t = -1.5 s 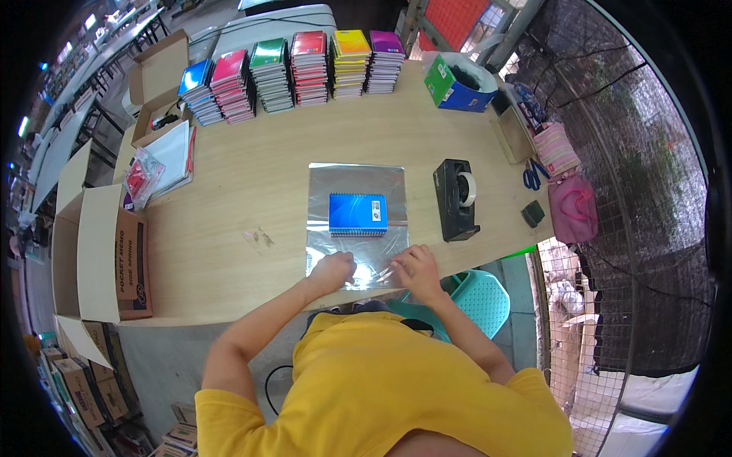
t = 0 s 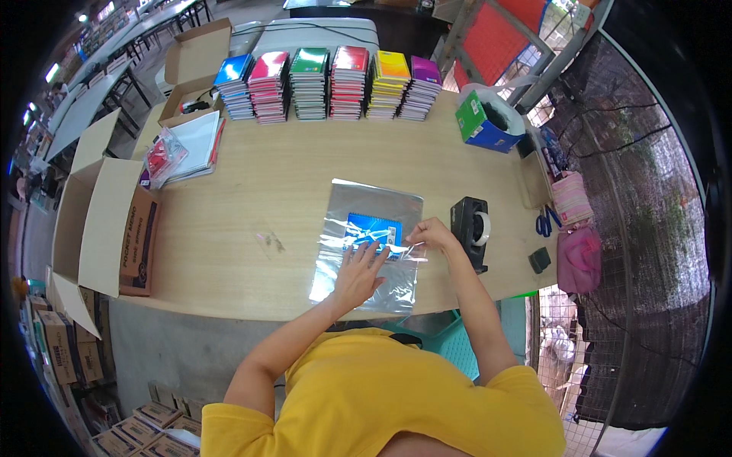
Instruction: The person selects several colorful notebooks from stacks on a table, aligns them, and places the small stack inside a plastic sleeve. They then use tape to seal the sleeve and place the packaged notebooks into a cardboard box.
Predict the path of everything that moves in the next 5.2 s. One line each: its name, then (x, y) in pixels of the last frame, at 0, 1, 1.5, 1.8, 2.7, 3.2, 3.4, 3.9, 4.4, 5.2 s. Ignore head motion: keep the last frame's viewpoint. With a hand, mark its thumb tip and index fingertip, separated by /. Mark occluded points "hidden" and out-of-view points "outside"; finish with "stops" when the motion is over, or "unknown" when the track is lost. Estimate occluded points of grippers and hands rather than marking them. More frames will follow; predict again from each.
left hand: (383, 279)/(388, 250) (394, 279)/(394, 247) (388, 275)/(393, 247) (385, 281)/(392, 250) (387, 276)/(386, 241) (384, 275)/(382, 245) (383, 270)/(376, 242) (381, 262)/(370, 233) (360, 261)/(364, 238) (369, 270)/(380, 246)
right hand: (406, 239)/(412, 239) (409, 237)/(414, 243) (368, 207)/(377, 219) (373, 209)/(378, 215) (385, 202)/(382, 198) (374, 237)/(369, 233) (373, 240)/(369, 236) (365, 245)/(366, 240) (368, 262)/(368, 240) (481, 259)/(481, 262)

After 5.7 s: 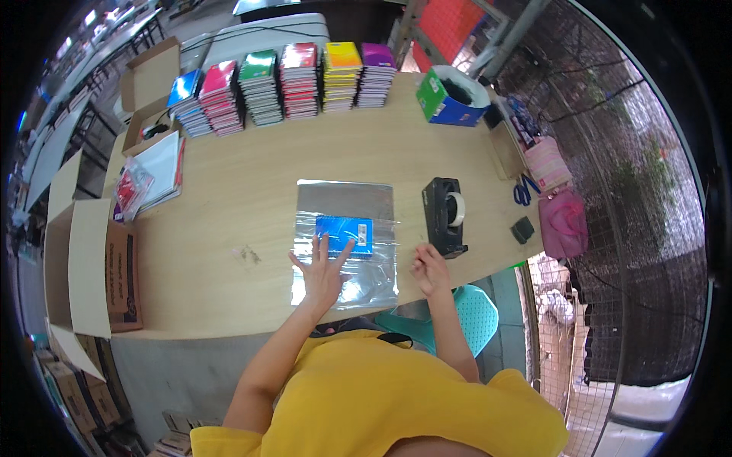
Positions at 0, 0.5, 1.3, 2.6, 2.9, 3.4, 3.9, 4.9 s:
left hand: (345, 275)/(351, 242) (347, 283)/(349, 246) (365, 259)/(319, 236) (324, 277)/(352, 250) (325, 276)/(357, 252) (360, 268)/(353, 245) (356, 245)/(340, 225) (359, 250)/(340, 209)
right hand: (416, 247)/(413, 244) (345, 245)/(340, 201) (350, 251)/(362, 205) (372, 241)/(372, 236) (361, 242)/(358, 233) (353, 244)/(353, 194) (357, 232)/(356, 191) (363, 239)/(355, 210)

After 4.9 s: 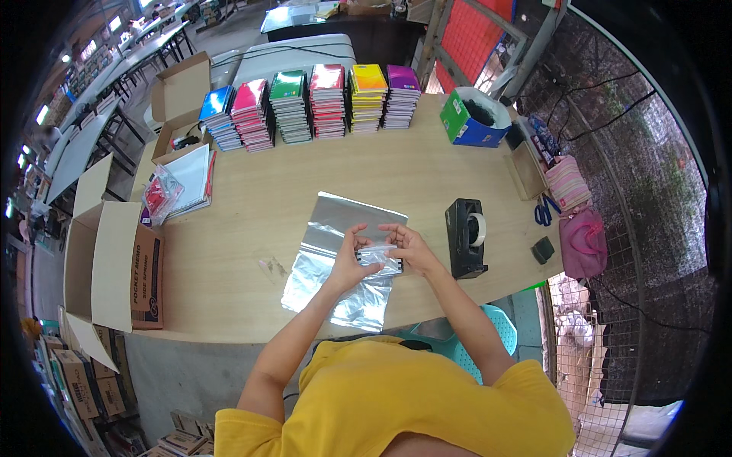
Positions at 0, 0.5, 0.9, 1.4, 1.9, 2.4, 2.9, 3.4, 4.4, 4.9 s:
small stack of spiral notebooks with blue cover: (379, 259) (379, 258) (380, 261) (383, 260) (380, 262) (382, 264) (387, 264) (404, 261) (397, 265) (390, 268)
clear plastic wrapping sheet: (379, 258) (379, 257) (380, 261) (383, 260) (380, 262) (382, 264) (387, 264) (404, 261) (397, 265) (390, 268)
left hand: (382, 267)/(365, 227) (379, 264)/(367, 235) (371, 268)/(373, 263) (370, 267)/(375, 263) (369, 268)/(374, 265) (376, 267)/(363, 246) (388, 267)/(387, 224) (400, 287)/(384, 242) (379, 264)/(378, 216) (387, 295)/(377, 248)
right hand: (387, 257)/(380, 228) (389, 260)/(384, 234) (397, 256)/(393, 251) (482, 252)/(481, 258) (421, 275)/(418, 279) (389, 275)/(391, 283) (384, 286)/(394, 289) (401, 284)/(414, 248) (385, 291)/(409, 242) (381, 293)/(409, 243)

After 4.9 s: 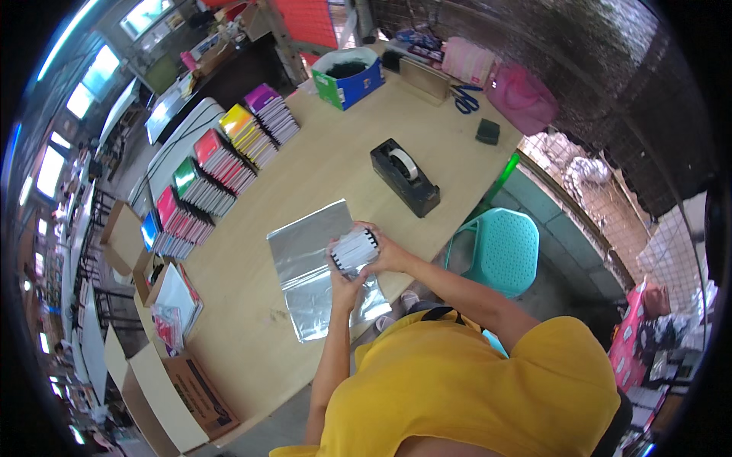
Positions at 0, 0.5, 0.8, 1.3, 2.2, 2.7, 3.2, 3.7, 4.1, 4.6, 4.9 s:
left hand: (369, 274)/(334, 243) (366, 279)/(352, 263) (357, 290)/(355, 258) (358, 288)/(361, 255) (364, 289)/(369, 261) (365, 266)/(355, 257) (361, 256)/(349, 254) (358, 248)/(349, 236) (356, 254)/(355, 250) (352, 254)/(352, 256) (348, 252)/(338, 250)
right hand: (361, 277)/(355, 220) (384, 252)/(373, 243) (358, 232)/(345, 224) (385, 237)/(384, 235) (358, 257)/(346, 247) (356, 252)/(336, 208) (359, 211)/(357, 180) (356, 240)/(350, 211) (366, 249)/(363, 245) (421, 186)/(425, 190) (438, 203)/(449, 209)

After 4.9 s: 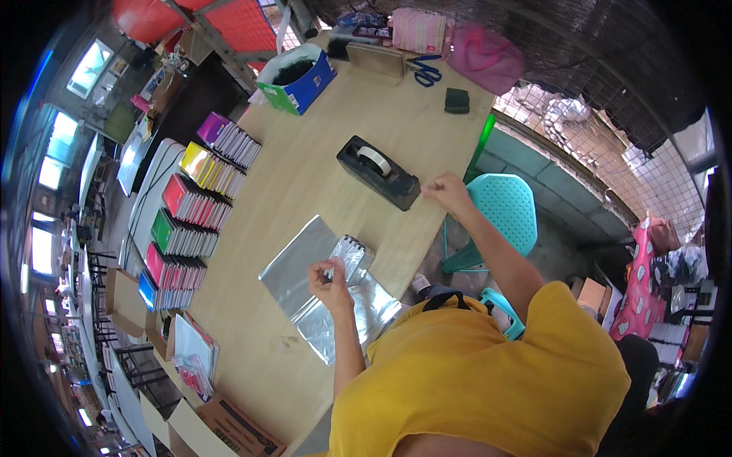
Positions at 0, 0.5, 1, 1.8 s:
left hand: (341, 265)/(330, 267) (349, 263)/(334, 259) (354, 273)/(324, 256) (351, 272)/(352, 264)
right hand: (422, 190)/(436, 194) (354, 250)/(362, 256) (364, 263)/(377, 261) (366, 265)/(377, 263)

